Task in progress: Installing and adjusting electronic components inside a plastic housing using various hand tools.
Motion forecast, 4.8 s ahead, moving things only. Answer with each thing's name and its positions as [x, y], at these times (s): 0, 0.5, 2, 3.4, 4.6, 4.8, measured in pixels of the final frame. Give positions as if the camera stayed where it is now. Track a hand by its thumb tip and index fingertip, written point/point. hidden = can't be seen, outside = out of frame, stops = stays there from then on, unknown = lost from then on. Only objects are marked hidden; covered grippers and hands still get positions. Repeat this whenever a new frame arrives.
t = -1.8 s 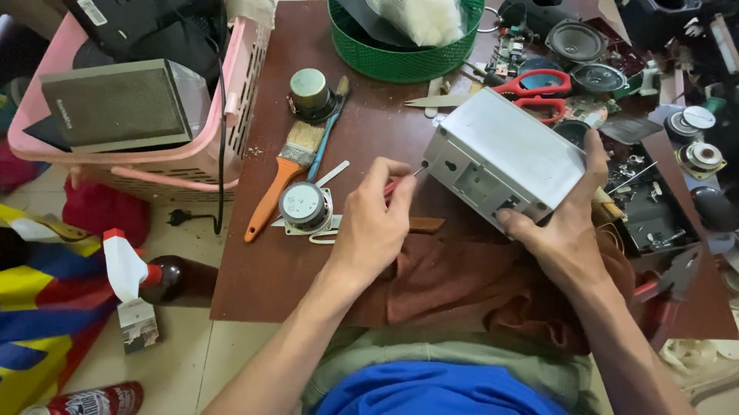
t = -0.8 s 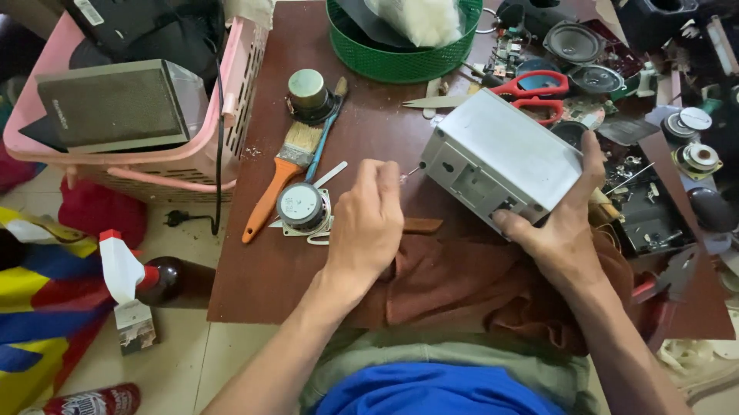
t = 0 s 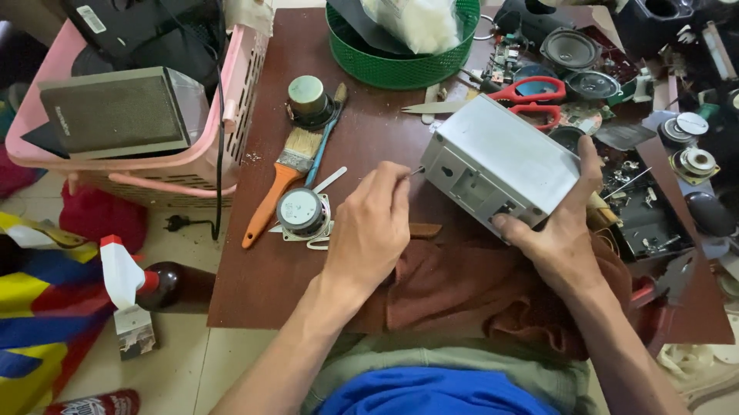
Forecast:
silver speaker box: [499, 165] [499, 164] [499, 162] [490, 152] stops
red-handled screwdriver: [411, 174] [401, 181] hidden [389, 205] [398, 189] [399, 186]
left hand: [405, 185]/[405, 177] [389, 179]/[391, 185] [408, 199]/[417, 182] [373, 199]/[387, 201] [399, 213]/[416, 180] [388, 183]/[390, 182]
right hand: [501, 224]/[585, 138] [501, 224]/[588, 137] [501, 219]/[583, 132] [477, 204]/[590, 127] stops

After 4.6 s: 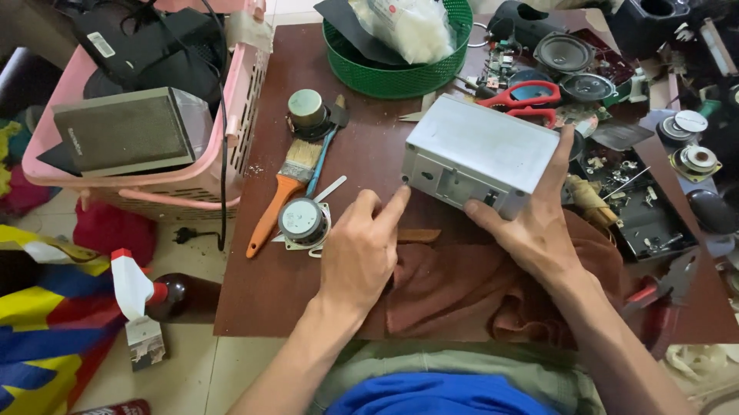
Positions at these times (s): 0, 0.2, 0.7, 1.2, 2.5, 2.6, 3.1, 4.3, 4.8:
red-handled screwdriver: [388, 195] [390, 192] [392, 198] hidden hidden hidden hidden hidden [397, 179]
left hand: [390, 219]/[405, 186] [377, 190]/[381, 189] [405, 199]/[388, 176] [392, 209]/[402, 195] [409, 197]/[405, 184] [401, 188]/[384, 177] [404, 197]/[396, 188] [394, 199]/[398, 189] [395, 190]/[389, 190]
right hand: [470, 208]/[573, 130] [470, 205]/[571, 129] [468, 204]/[570, 129] [474, 202]/[569, 127] [487, 190]/[563, 117] [485, 190]/[568, 119] [478, 192]/[567, 120] [475, 197]/[565, 120] [471, 199]/[559, 117]

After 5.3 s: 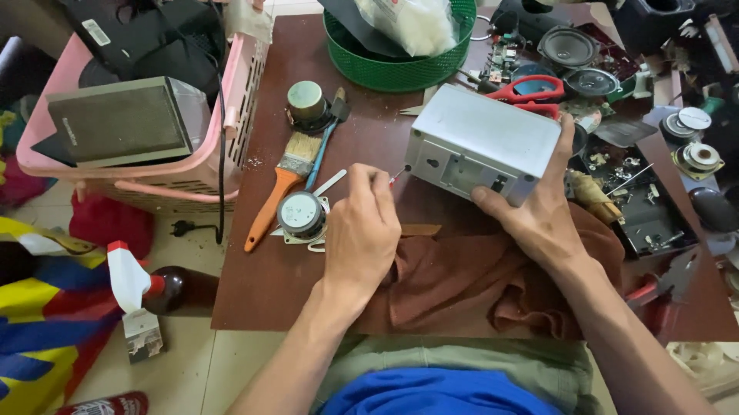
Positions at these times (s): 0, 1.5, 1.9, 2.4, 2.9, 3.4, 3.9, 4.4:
silver speaker box: [482, 144] [485, 138] [518, 114] [416, 99] [297, 94] [214, 113] [211, 90] [269, 54]
red-handled screwdriver: [393, 180] [372, 194] [388, 184] [370, 201] stops
black speaker driver with brass-colored magnet: [306, 105] [306, 105] [306, 105] [306, 105] [312, 110] [317, 114] [321, 117] [369, 132]
thin blue-handled brush: [323, 139] [323, 139] [323, 139] [323, 139] [323, 139] [323, 139] [323, 139] [334, 176]
left hand: [384, 183]/[378, 182] [355, 197]/[366, 194] [382, 193]/[378, 186] [402, 180]/[374, 116] [321, 176]/[312, 135] [294, 158]/[245, 137] [285, 130]/[204, 126] [307, 101]/[245, 91]
right hand: [475, 194]/[567, 112] [479, 184]/[579, 116] [539, 149]/[598, 113] [502, 102]/[437, 96] [380, 51]/[323, 86] [324, 104]/[322, 116] [317, 139]/[321, 110] [369, 148]/[382, 121]

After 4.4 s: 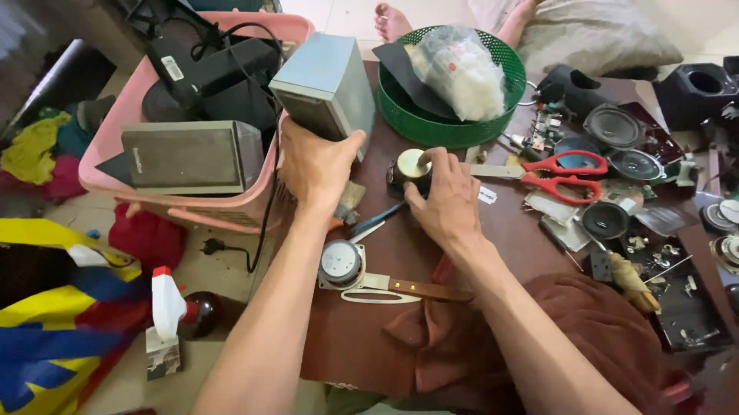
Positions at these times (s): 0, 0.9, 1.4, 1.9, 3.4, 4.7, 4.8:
left hand: [356, 140]/[295, 121] [365, 132]/[304, 109] [349, 151]/[329, 142] [302, 187]/[287, 172] [289, 187]/[213, 175] [391, 257]/[357, 223] [391, 255]/[357, 221]
right hand: [408, 188]/[425, 164] [413, 188]/[421, 155] [409, 194]/[418, 160] [369, 221]/[359, 209] [388, 231]/[385, 216] [415, 254]/[431, 228] [411, 257]/[431, 227]

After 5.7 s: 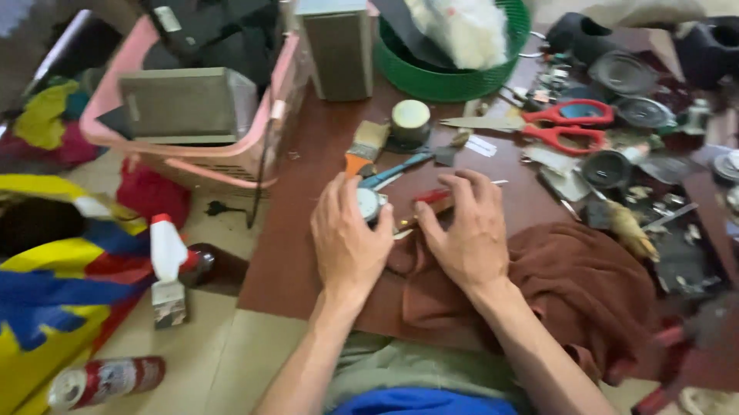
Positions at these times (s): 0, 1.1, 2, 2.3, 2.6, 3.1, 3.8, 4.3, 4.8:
black plastic housing: [580, 38] [564, 35] [526, 155] [511, 180] [505, 181] [515, 185] [537, 186] [500, 201] [512, 199]
wooden-handled knife: [404, 221] [404, 221] [404, 221] [404, 221] [404, 221] [444, 197] [387, 231] [335, 177] [341, 152]
brown cloth: [545, 288] [545, 288] [545, 288] [537, 287] [548, 302] [541, 310] stops
left hand: [389, 210]/[358, 177] [568, 143]/[555, 117] [495, 190]/[489, 181] [493, 241]/[487, 218] [533, 331]/[513, 305] [445, 229]/[437, 207] [409, 237]/[418, 215] [332, 194]/[329, 174] [337, 157]/[335, 154]
right hand: [418, 207]/[440, 178] [569, 68]/[582, 46] [498, 186]/[533, 183] [482, 192]/[526, 203] [478, 188]/[517, 202] [481, 199]/[524, 192] [509, 197]/[545, 204] [485, 206]/[514, 213] [507, 195]/[529, 189]

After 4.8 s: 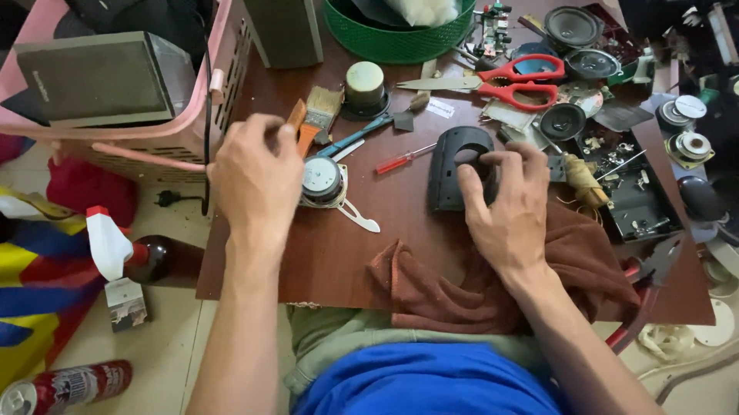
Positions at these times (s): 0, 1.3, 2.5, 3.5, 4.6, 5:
red-handled screwdriver: [402, 159] [401, 136] [431, 168] stops
black plastic housing: [462, 167] [477, 154] [469, 162] [470, 161] [524, 141] [529, 139]
wooden-handled knife: [289, 124] [263, 170] stops
silver speaker driver with square frame: [321, 181] [321, 181] [311, 169] [350, 149] [321, 154] [330, 155]
left hand: [282, 129]/[281, 127] [403, 157]/[390, 146] [378, 174]/[368, 157] [398, 187]/[403, 163] [346, 155]/[303, 130] [353, 163]/[308, 134]
right hand: [462, 165]/[485, 159] [470, 198]/[488, 160] [443, 198]/[467, 149] [444, 195]/[470, 147] [614, 130]/[525, 142] [629, 140]/[532, 146]

